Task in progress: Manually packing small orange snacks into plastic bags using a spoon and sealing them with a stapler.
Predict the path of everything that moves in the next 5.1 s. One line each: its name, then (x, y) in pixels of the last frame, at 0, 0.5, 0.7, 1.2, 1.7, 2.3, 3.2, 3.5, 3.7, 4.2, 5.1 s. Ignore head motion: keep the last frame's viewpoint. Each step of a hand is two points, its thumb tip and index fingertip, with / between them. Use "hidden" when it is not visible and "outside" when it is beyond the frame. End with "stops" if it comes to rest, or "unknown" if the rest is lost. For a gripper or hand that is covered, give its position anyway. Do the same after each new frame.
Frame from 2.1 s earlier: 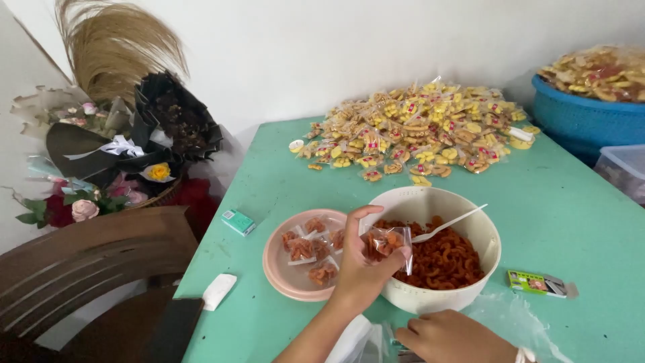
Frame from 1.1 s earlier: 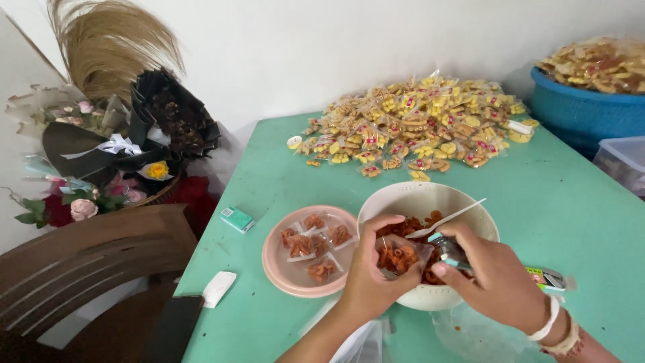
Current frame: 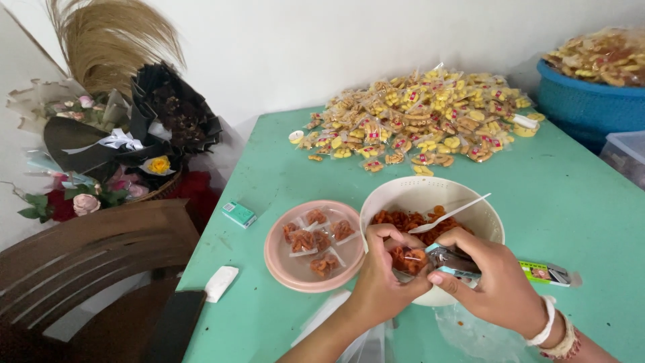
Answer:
small clear bag of orange snacks: (409, 258) (412, 256) (419, 245) (417, 241) (419, 247) (340, 198) (311, 237) (314, 239) stops
light blue metal stapler: (453, 261) (456, 260) (467, 249) (459, 262) (462, 260) (409, 345) hidden hidden hidden hidden (419, 340)
left hand: (434, 272)/(400, 244) (431, 272)/(403, 241) (435, 265)/(407, 223) (430, 258)/(410, 222) (422, 259)/(417, 227) (351, 212)/(342, 183) (306, 248)/(302, 236) (306, 248)/(297, 209) (308, 245)/(299, 218) (310, 228)/(300, 218) (410, 266)/(416, 264)
right hand: (430, 274)/(440, 256) (431, 271)/(442, 253) (447, 249)/(455, 248) (430, 268)/(424, 239) (436, 261)/(438, 257) (398, 349)/(390, 332) (371, 362)/(350, 328) (366, 359)/(344, 333) (371, 347)/(358, 346) (361, 359)/(368, 357) (421, 267)/(405, 274)

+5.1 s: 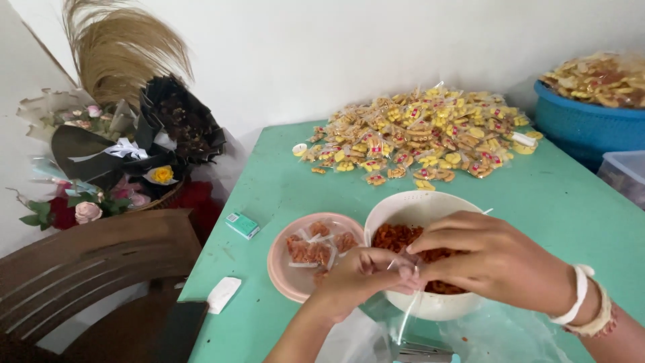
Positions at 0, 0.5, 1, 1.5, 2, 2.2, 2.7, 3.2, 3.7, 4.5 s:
small clear plastic bag: (408, 287) (409, 245) (411, 241) (404, 233) (408, 234) (408, 233) (409, 234) (413, 231) (415, 233) (407, 229)
white plastic spoon: (488, 211) (488, 211) (453, 222) (445, 200) (435, 214) (434, 212) (437, 210) (441, 211) (440, 218) (443, 190)
left hand: (415, 274)/(420, 273) (409, 242)/(412, 243) (411, 229)/(415, 229) (399, 233)/(409, 211) (423, 238)/(418, 216) (423, 239)/(416, 214) (423, 240)/(418, 216) (423, 241)/(417, 218) (425, 244)/(417, 217) (415, 236)/(407, 210)
right hand: (426, 275)/(411, 281) (479, 219)/(461, 191) (475, 203)/(496, 216) (464, 171)/(475, 181) (441, 185)/(449, 195) (442, 183)/(451, 193) (442, 187)/(449, 195) (444, 184)/(449, 191) (442, 187)/(449, 194) (464, 156)/(468, 167)

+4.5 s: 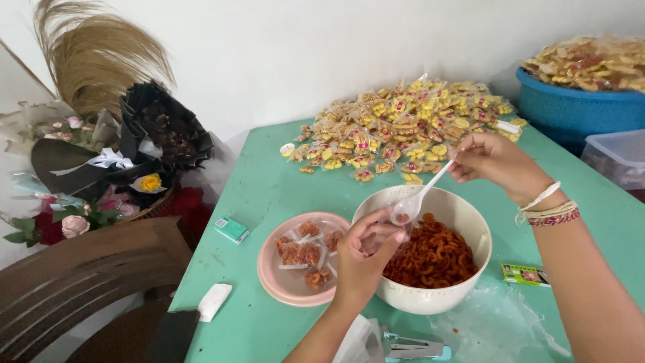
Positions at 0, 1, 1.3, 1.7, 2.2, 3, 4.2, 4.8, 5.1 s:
white plastic spoon: (425, 189) (425, 175) (424, 180) (427, 170) (420, 187) (416, 203) (411, 205) (428, 165) (432, 168)
left hand: (401, 235)/(393, 209) (396, 232)/(386, 207) (397, 231)/(393, 222) (385, 223)/(387, 208) (394, 231)/(396, 217) stops
right hand: (448, 152)/(452, 162) (472, 136)/(476, 143) (469, 144)/(472, 148) (484, 138)/(491, 139) (441, 155)/(443, 164) (430, 182)/(430, 180) (423, 188)/(427, 180) (462, 137)/(474, 140) (478, 131)/(492, 134)

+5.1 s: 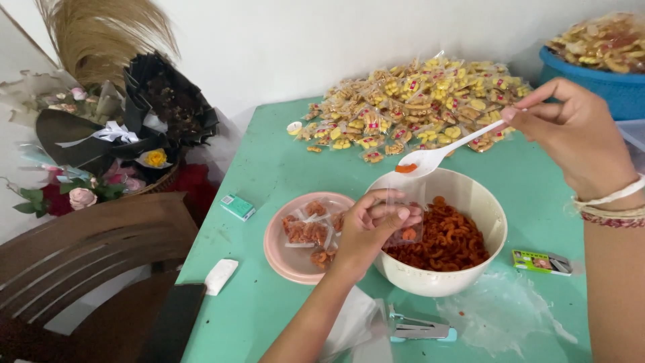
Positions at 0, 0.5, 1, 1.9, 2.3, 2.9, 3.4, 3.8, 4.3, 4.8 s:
white plastic spoon: (450, 148) (448, 154) (451, 150) (454, 153) (436, 188) (430, 191) (433, 192) (444, 174) (448, 146) (446, 154)
right hand: (501, 110)/(516, 113) (506, 116)/(518, 114) (508, 117)/(525, 110) (497, 113)/(513, 111) (456, 155)/(457, 155) (453, 168)/(450, 164) (454, 168)/(451, 162) (472, 142)/(479, 143) (505, 114)/(517, 114) (503, 120)/(515, 118)

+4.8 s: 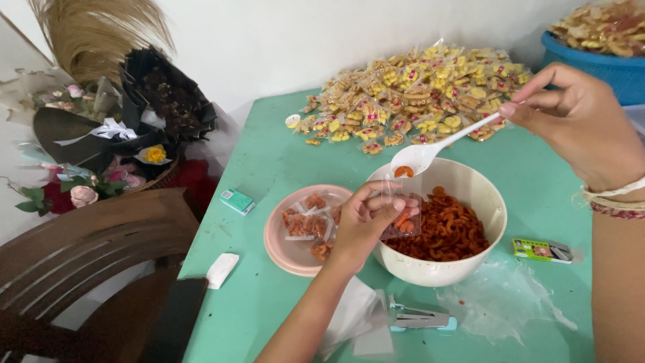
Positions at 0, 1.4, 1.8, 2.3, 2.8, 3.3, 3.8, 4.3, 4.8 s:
white plastic spoon: (444, 143) (443, 139) (449, 137) (429, 181) (429, 182) (426, 182) (426, 184) (426, 184) (440, 136)
right hand: (503, 107)/(515, 105) (518, 104)/(538, 95) (495, 96)/(501, 96) (446, 150)/(444, 154) (443, 157)/(441, 153) (449, 154)/(445, 150) (443, 160)/(437, 158) (439, 163)/(437, 160) (485, 109)/(482, 111)

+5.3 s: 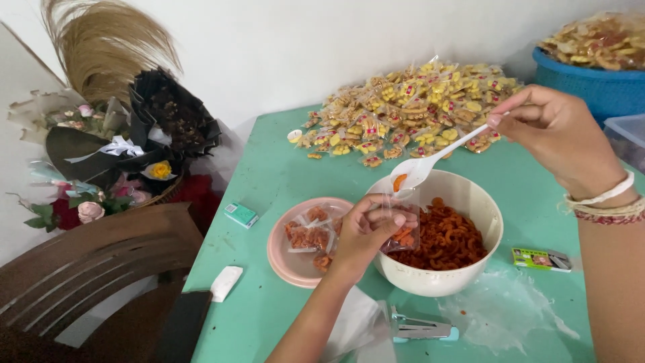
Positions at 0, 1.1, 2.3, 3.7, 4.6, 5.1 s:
white plastic spoon: (440, 154) (425, 184) (421, 195) (441, 155) (437, 153) (447, 154)
right hand: (491, 119)/(492, 118) (445, 152)/(449, 155) (431, 180)/(429, 175) (488, 119)/(496, 121) (494, 121)/(506, 115) (499, 116)/(509, 111)

